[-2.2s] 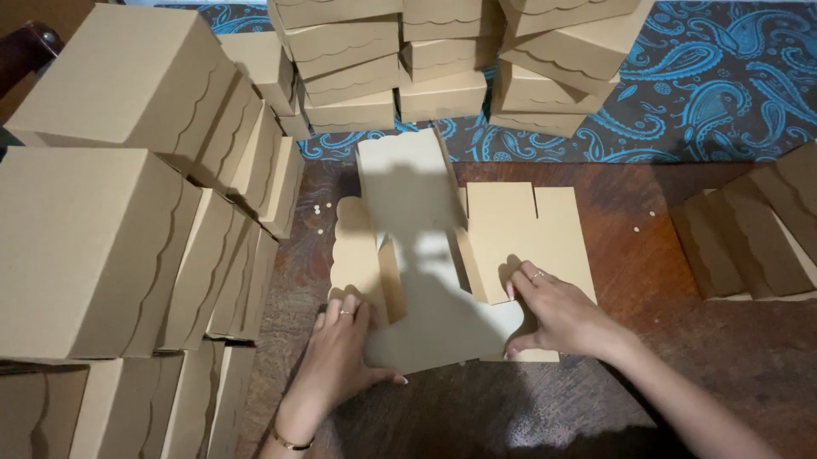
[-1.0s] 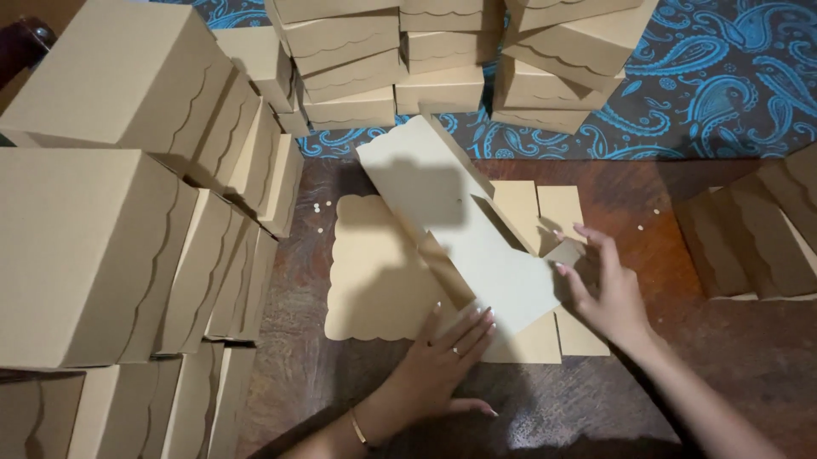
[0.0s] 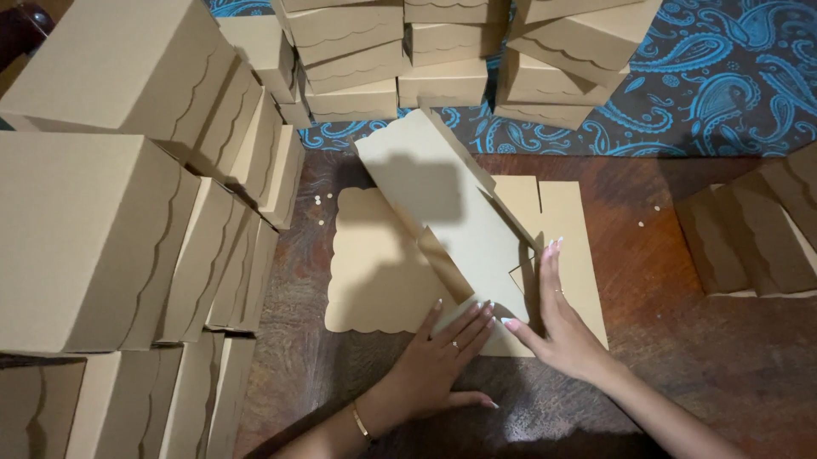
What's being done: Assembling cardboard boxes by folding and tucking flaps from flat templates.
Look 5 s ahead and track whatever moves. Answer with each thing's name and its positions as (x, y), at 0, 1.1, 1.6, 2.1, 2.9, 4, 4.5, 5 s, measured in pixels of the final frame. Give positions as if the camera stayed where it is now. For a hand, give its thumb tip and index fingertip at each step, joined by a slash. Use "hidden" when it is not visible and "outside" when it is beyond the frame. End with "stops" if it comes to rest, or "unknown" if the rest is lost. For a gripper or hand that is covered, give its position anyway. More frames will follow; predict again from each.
partly folded cardboard box template: (457, 232) (473, 232) (469, 229) (476, 226) (479, 227) (481, 228) (483, 270) (481, 274)
stack of flat cardboard templates: (444, 270) (444, 270) (444, 270) (444, 270) (444, 270) (444, 270) (430, 319) (434, 318)
left hand: (494, 405)/(494, 320) (475, 352)/(478, 346) (470, 335)/(471, 293) (525, 364)/(514, 274) (522, 379)/(514, 281) (519, 397)/(504, 293) (506, 451)/(504, 347) (375, 212)/(357, 200)
right hand: (504, 320)/(551, 247) (484, 374)/(485, 301) (532, 318)/(559, 341) (533, 319)/(546, 270) (487, 413)/(507, 317) (592, 367)/(646, 291) (619, 311)/(644, 243) (531, 212)/(524, 205)

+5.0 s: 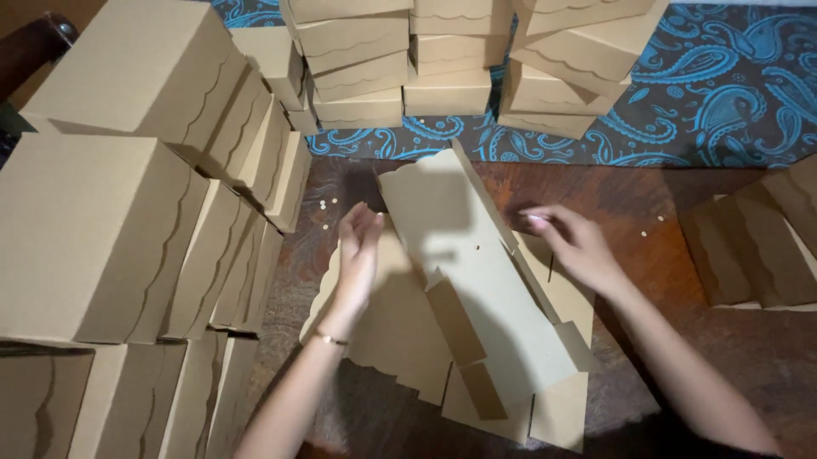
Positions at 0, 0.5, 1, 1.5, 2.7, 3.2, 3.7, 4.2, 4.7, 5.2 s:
partly folded cardboard box template: (485, 280) (480, 260) (492, 206) (478, 254) (487, 239) (486, 242) (485, 241) (466, 260) (419, 284) (411, 282)
left hand: (381, 217)/(364, 205) (388, 188)/(369, 149) (400, 144)/(392, 112) (411, 171)/(407, 193) (453, 187)/(451, 193) (462, 191)/(451, 198) (444, 193)/(448, 198) (460, 238)/(448, 234) (436, 201)/(445, 207) (445, 222)/(449, 224)
right hand: (535, 220)/(528, 213) (479, 171)/(475, 154) (548, 131)/(552, 87) (465, 217)/(460, 191) (503, 174)/(495, 183) (487, 182)/(496, 187) (492, 176)/(496, 180) (509, 210)/(517, 213) (486, 207)/(495, 214) (485, 216)/(489, 224)

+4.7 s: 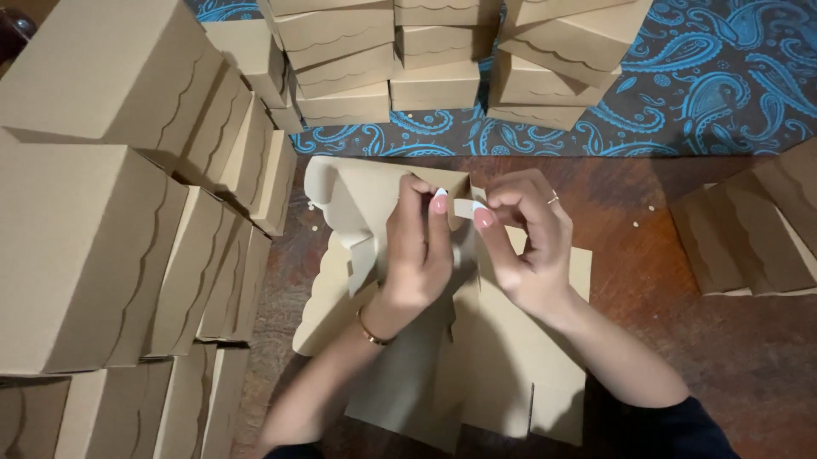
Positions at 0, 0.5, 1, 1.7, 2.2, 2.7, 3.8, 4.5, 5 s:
partly folded cardboard box template: (415, 287) (406, 285) (404, 283) (400, 282) (402, 283) (472, 202) (492, 251) (444, 263) (422, 300)
left hand: (431, 200)/(439, 206) (441, 222)/(444, 223) (451, 226)/(443, 227) (452, 233)/(446, 240) (463, 228)/(457, 224) (441, 201)/(329, 121) (414, 267)/(433, 170) (467, 212)/(458, 198) (447, 201)/(458, 210)
right hand: (483, 206)/(492, 212) (482, 215)/(486, 223) (486, 218)/(488, 224) (488, 237)/(473, 236) (468, 236)/(477, 229) (604, 112)/(602, 138) (546, 139)/(541, 145) (503, 168)/(514, 190) (475, 193)/(477, 212)

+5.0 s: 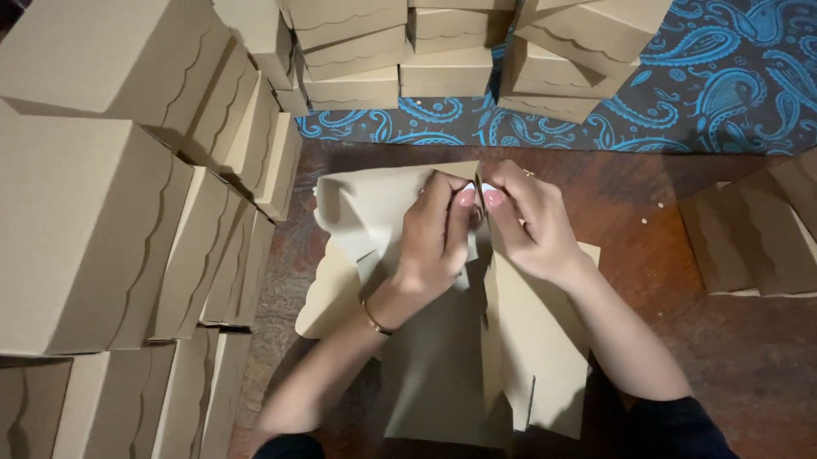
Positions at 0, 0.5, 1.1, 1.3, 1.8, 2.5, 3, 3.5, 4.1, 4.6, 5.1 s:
partly folded cardboard box template: (431, 291) (434, 300) (448, 296) (460, 287) (502, 234) (506, 275) (500, 280) (502, 272) (513, 281) (513, 282) (509, 274)
left hand: (461, 191)/(472, 201) (467, 208)/(465, 211) (466, 203)/(470, 204) (482, 200)/(473, 166) (458, 187)/(402, 101) (495, 209)/(472, 140) (445, 195)/(435, 219) (433, 191)/(437, 209) (465, 212)/(466, 236) (481, 219)/(479, 238) (491, 219)/(479, 216)
right hand: (491, 184)/(492, 204) (489, 200)/(482, 219) (479, 204)/(493, 207) (510, 176)/(513, 181) (606, 106)/(614, 126) (520, 167)/(535, 203) (507, 187)/(507, 204) (496, 209)/(515, 217) (518, 221)/(516, 224) (520, 223)/(522, 227) (511, 214)/(504, 224)

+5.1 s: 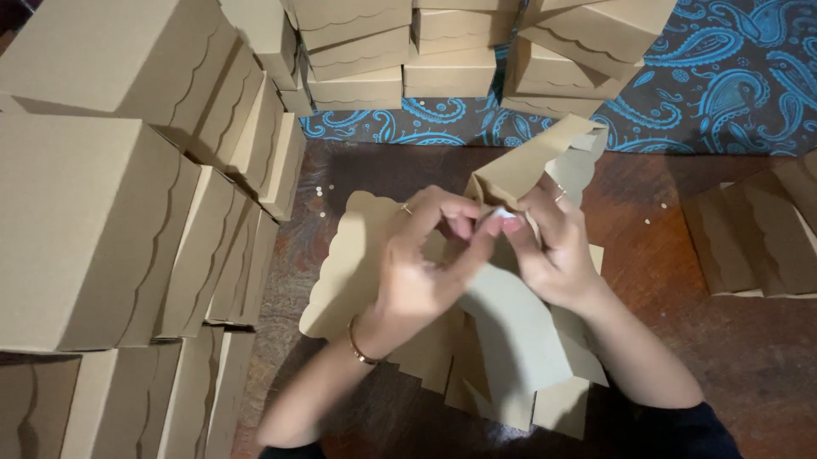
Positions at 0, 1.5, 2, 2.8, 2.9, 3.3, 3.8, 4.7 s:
left hand: (495, 219)/(483, 216) (487, 215)/(475, 219) (498, 217)/(490, 225) (497, 216)/(485, 219) (506, 216)/(486, 212) (492, 202)/(458, 207) (495, 204)/(458, 210) (482, 196)/(448, 205)
right hand: (514, 215)/(508, 225) (509, 207)/(498, 216) (522, 211)/(503, 202) (526, 211)/(515, 214) (524, 210)/(518, 217) (501, 197)/(486, 209) (497, 194)/(492, 204) (484, 195)/(485, 196)

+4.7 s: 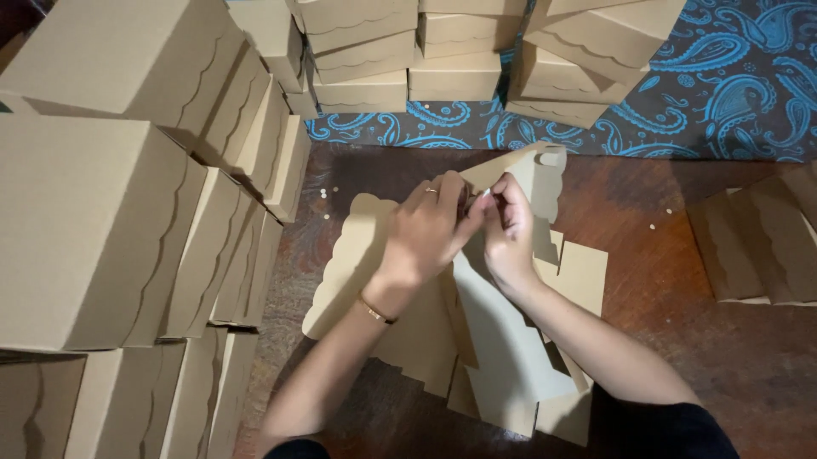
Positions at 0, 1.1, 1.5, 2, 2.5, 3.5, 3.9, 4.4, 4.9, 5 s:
partly folded cardboard box template: (504, 283) (509, 292) (505, 293) (506, 299) (506, 302) (457, 250) (450, 191) (414, 181) (389, 185) (379, 183)
left hand: (486, 199)/(451, 207) (476, 194)/(453, 201) (469, 191)/(443, 200) (453, 201)/(431, 209) (449, 205)/(432, 216) (353, 153)/(347, 171) (361, 142)/(334, 113) (478, 194)/(458, 193) (439, 176)/(428, 194) (426, 166)/(408, 202)
right hand: (488, 198)/(489, 199) (484, 196)/(482, 205) (474, 195)/(473, 203) (463, 197)/(460, 205) (455, 199)/(453, 204) (523, 160)/(538, 133) (523, 196)/(517, 127) (508, 205)/(471, 167) (470, 226)/(487, 194) (468, 222)/(486, 207)

